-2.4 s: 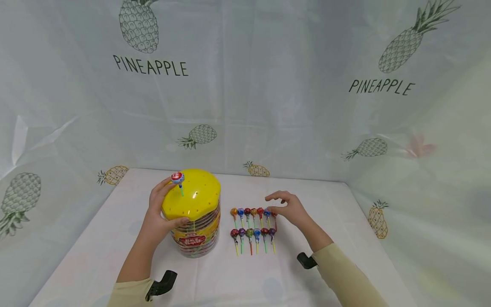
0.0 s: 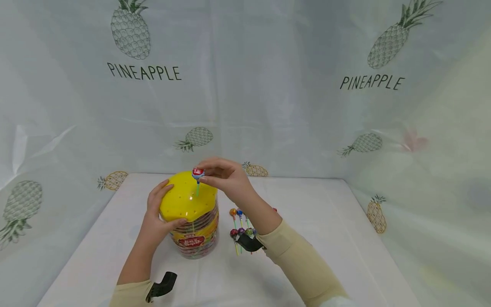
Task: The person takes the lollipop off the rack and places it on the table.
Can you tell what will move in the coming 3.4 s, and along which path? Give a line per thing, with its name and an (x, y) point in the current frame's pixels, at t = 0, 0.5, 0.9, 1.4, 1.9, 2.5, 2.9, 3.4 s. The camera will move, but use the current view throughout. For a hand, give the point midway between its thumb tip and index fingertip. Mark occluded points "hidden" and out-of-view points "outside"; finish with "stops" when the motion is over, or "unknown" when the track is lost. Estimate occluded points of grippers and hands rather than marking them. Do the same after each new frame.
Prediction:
blue and red lollipop with green stick: (198, 177) (233, 188) (252, 203) (269, 215) (280, 226) (279, 233) stops
right hand: (198, 175) (235, 187) (254, 201) (271, 214) (281, 226) (280, 233) stops

